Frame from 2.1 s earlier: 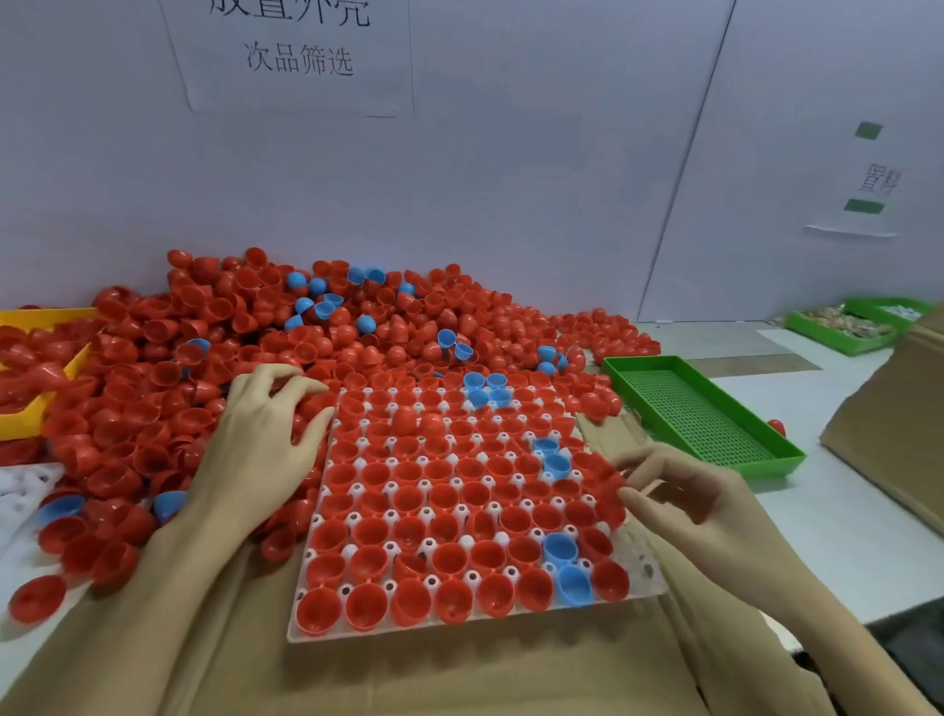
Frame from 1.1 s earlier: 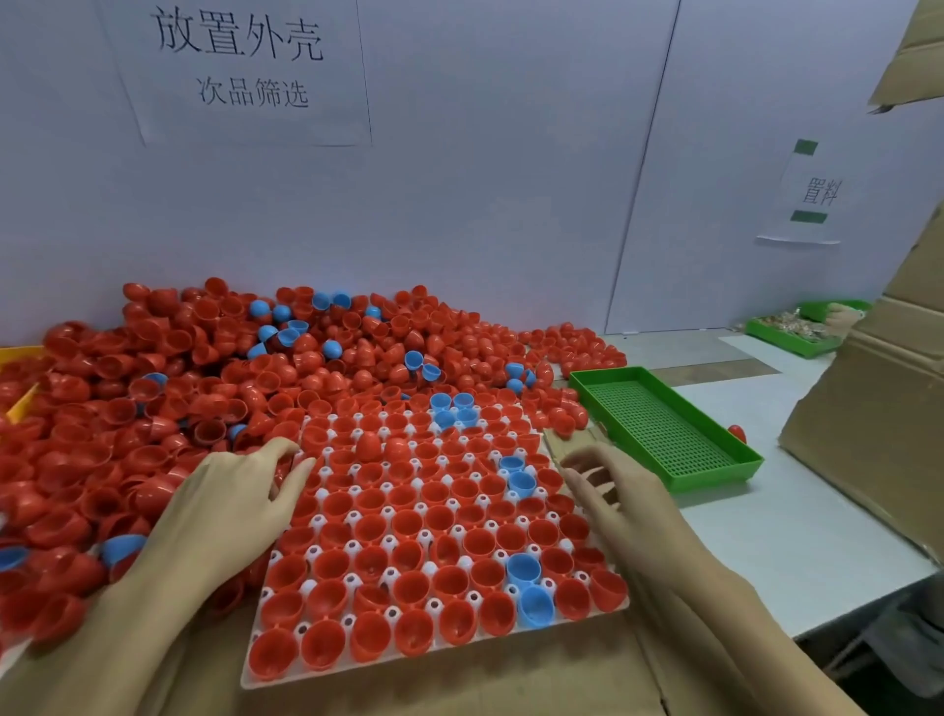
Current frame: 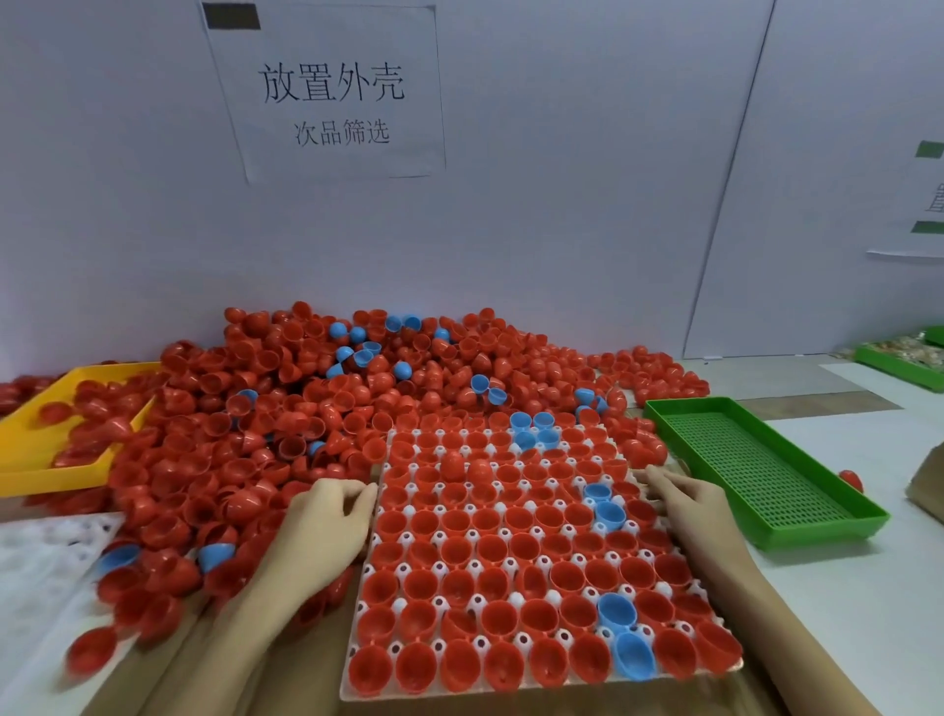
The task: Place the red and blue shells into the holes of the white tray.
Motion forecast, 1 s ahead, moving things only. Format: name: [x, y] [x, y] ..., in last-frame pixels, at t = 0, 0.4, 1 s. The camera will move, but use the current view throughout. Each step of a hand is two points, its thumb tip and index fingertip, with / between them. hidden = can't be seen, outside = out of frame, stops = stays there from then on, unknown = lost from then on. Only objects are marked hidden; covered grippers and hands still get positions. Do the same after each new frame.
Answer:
left hand: [374, 483]/[381, 526] [386, 458]/[392, 428] [452, 454]/[454, 432]

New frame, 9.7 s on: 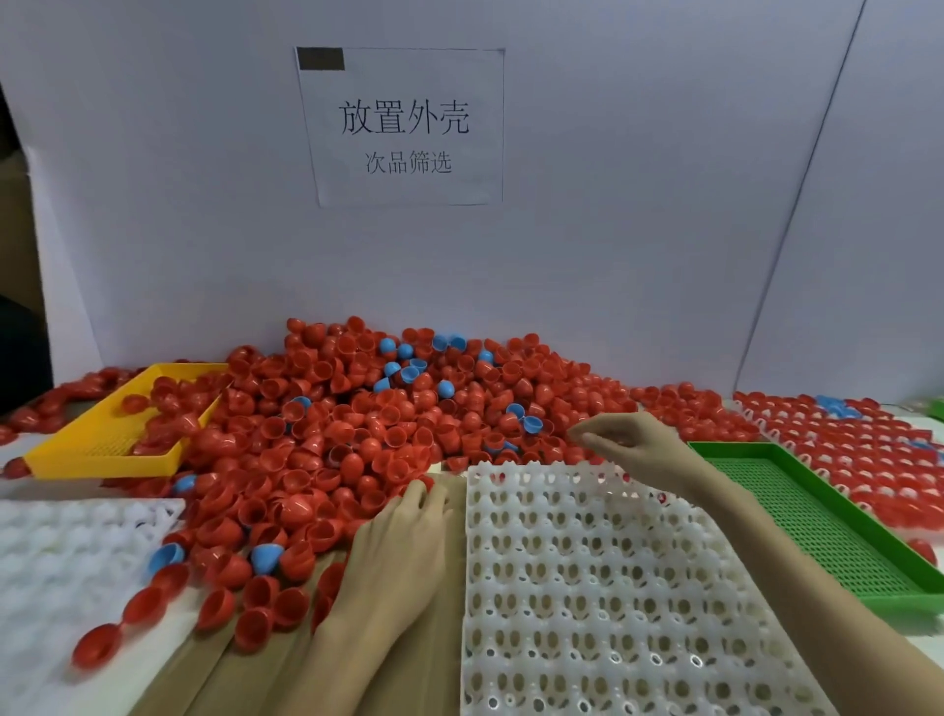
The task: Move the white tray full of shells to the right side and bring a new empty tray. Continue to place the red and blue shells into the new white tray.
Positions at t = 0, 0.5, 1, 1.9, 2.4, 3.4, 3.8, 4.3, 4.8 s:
empty white perforated tray: [612, 590] [621, 607] [597, 546] [547, 595] [540, 585] [533, 574] [540, 577] [540, 572] [543, 569]
red hinged shell: hidden hidden hidden hidden hidden [458, 402] [488, 457] [425, 443] [435, 466]
left hand: [447, 501]/[449, 486] [495, 546]/[494, 510] [415, 448]/[451, 484] [470, 538]/[460, 481] [485, 553]/[466, 502] [470, 406]/[465, 380] [490, 449]/[484, 436] [427, 439]/[434, 426] [428, 455]/[436, 441]
right hand: [581, 440]/[566, 431] [613, 482]/[585, 466] [672, 438]/[655, 428] [691, 577]/[682, 563] [649, 441]/[660, 494] [666, 432]/[649, 480] [581, 498]/[565, 474] [586, 500]/[570, 478] [591, 502]/[572, 479]

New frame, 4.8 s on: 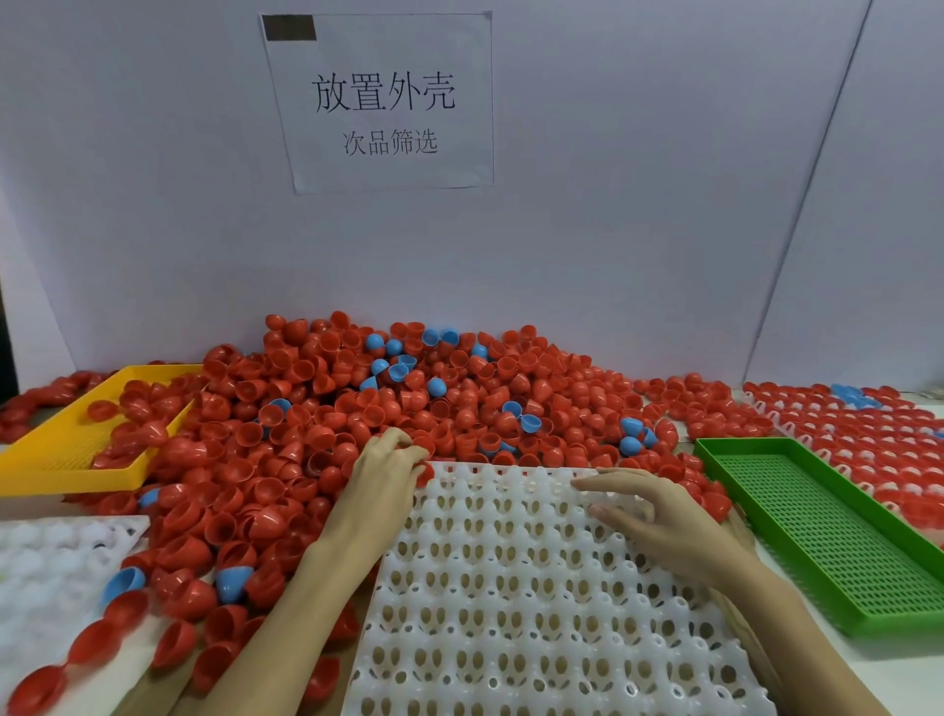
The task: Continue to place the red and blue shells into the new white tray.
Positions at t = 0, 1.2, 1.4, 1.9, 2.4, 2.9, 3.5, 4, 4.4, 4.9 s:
red hinged shell: hidden [565, 439] [555, 440] [528, 472] [524, 481] [529, 505] [449, 470] stops
left hand: [417, 460]/[426, 444] [399, 454]/[406, 456] [424, 457]/[430, 453] [536, 483]/[527, 469] [506, 451]/[528, 509] [525, 507]/[536, 488] [451, 469]/[456, 446] [367, 447]/[379, 429] [395, 415]/[395, 390] [454, 407]/[434, 380]
right hand: [595, 509]/[574, 483] [552, 453]/[551, 448] [557, 430]/[553, 427] [560, 457]/[540, 476] [550, 482]/[528, 450] [548, 477]/[521, 471] [594, 444]/[567, 449] [603, 444]/[576, 450] stops

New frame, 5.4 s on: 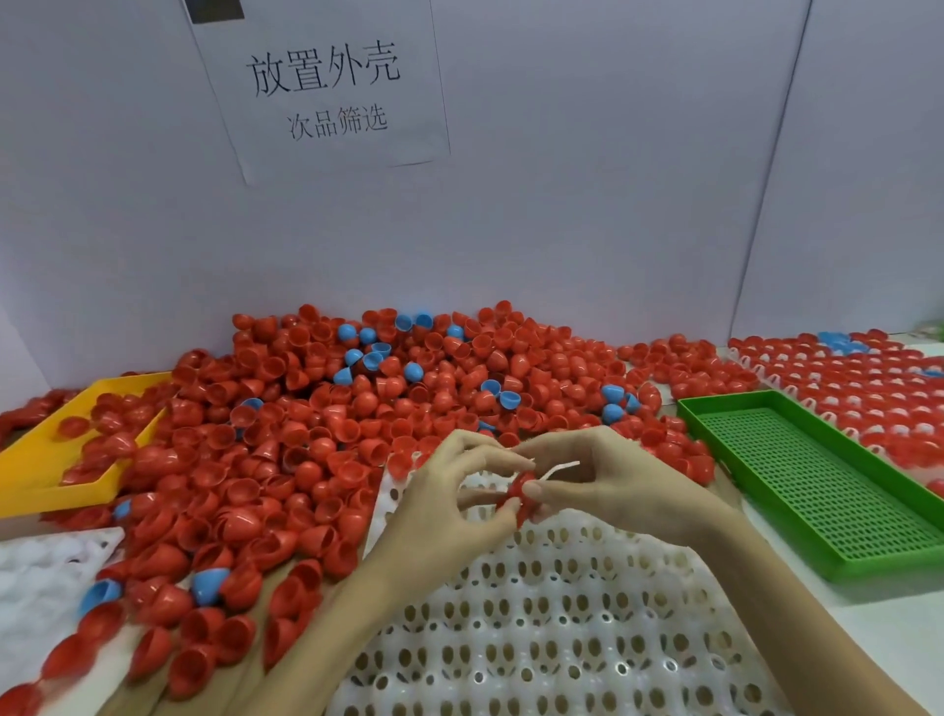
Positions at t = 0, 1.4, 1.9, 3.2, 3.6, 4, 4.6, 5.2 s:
red hinged shell: [522, 495] [438, 454] [460, 458] stops
red hinged shell: hidden hidden hidden [396, 396] [476, 461] [531, 456] [535, 463] [526, 446]
red hinged shell: hidden hidden hidden [388, 375] [461, 410] [499, 434] [463, 424] [497, 451]
left hand: [526, 499]/[533, 462] [436, 446]/[442, 434] [460, 464]/[465, 460] [420, 397]/[407, 378] [473, 437]/[450, 422] [507, 455]/[486, 446] [480, 440]/[500, 438] [503, 439]/[524, 459]
right hand: [521, 482]/[499, 459] [554, 438]/[530, 429] [558, 436]/[533, 436] [579, 435]/[549, 435] [547, 448]/[529, 415] [526, 475]/[515, 455] [523, 480]/[512, 454] [537, 460]/[516, 408]

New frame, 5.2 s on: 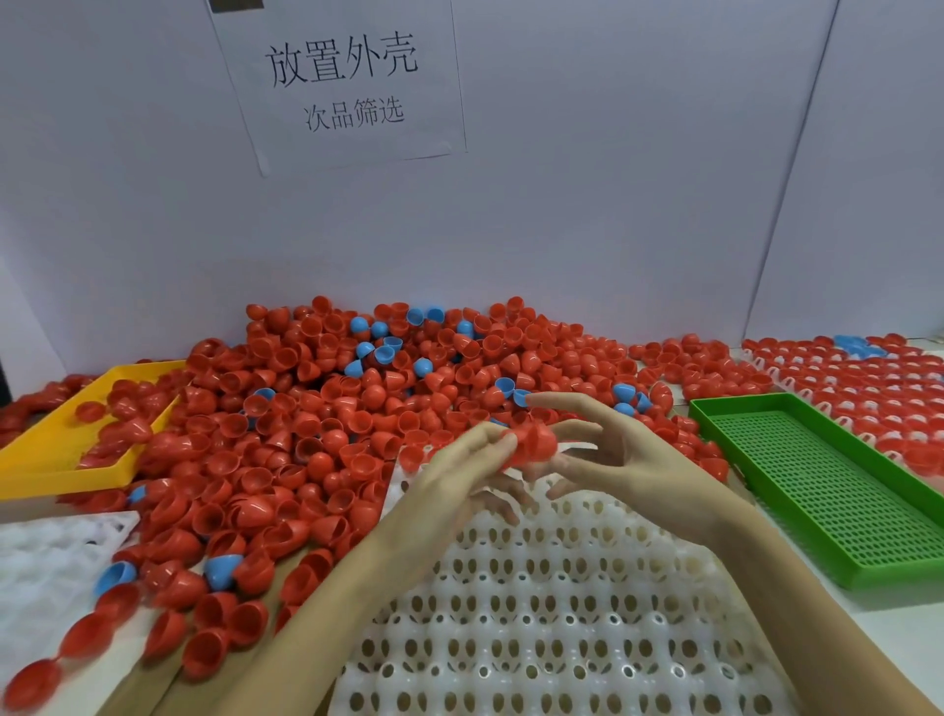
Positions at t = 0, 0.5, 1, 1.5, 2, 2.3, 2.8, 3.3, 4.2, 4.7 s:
red hinged shell: [537, 443] [525, 445] [506, 451] [532, 451] [515, 451] [485, 437] [506, 453] [510, 462] stops
red hinged shell: [509, 447] [271, 387] hidden hidden hidden hidden hidden hidden hidden hidden
blue hinged shell: [513, 391] [513, 391] [513, 391] [513, 391] [513, 391] [513, 391] [513, 391] [516, 395] [520, 455] [498, 431]
left hand: [516, 435]/[535, 456] [255, 370]/[319, 382] [520, 456]/[517, 423] [546, 482]/[532, 429] [520, 450]/[508, 450] [487, 423]/[484, 416] [503, 430]/[487, 439] [525, 404]/[520, 389] [541, 475]/[513, 430] [511, 459]/[495, 405]
right hand: [549, 457]/[528, 405] [545, 457]/[529, 430] [540, 458]/[539, 444] [554, 424]/[552, 481] [528, 480]/[520, 460] [566, 428]/[555, 419] [591, 408]/[571, 411] [604, 411]/[581, 419] [533, 471]/[514, 423] [569, 420]/[542, 401]

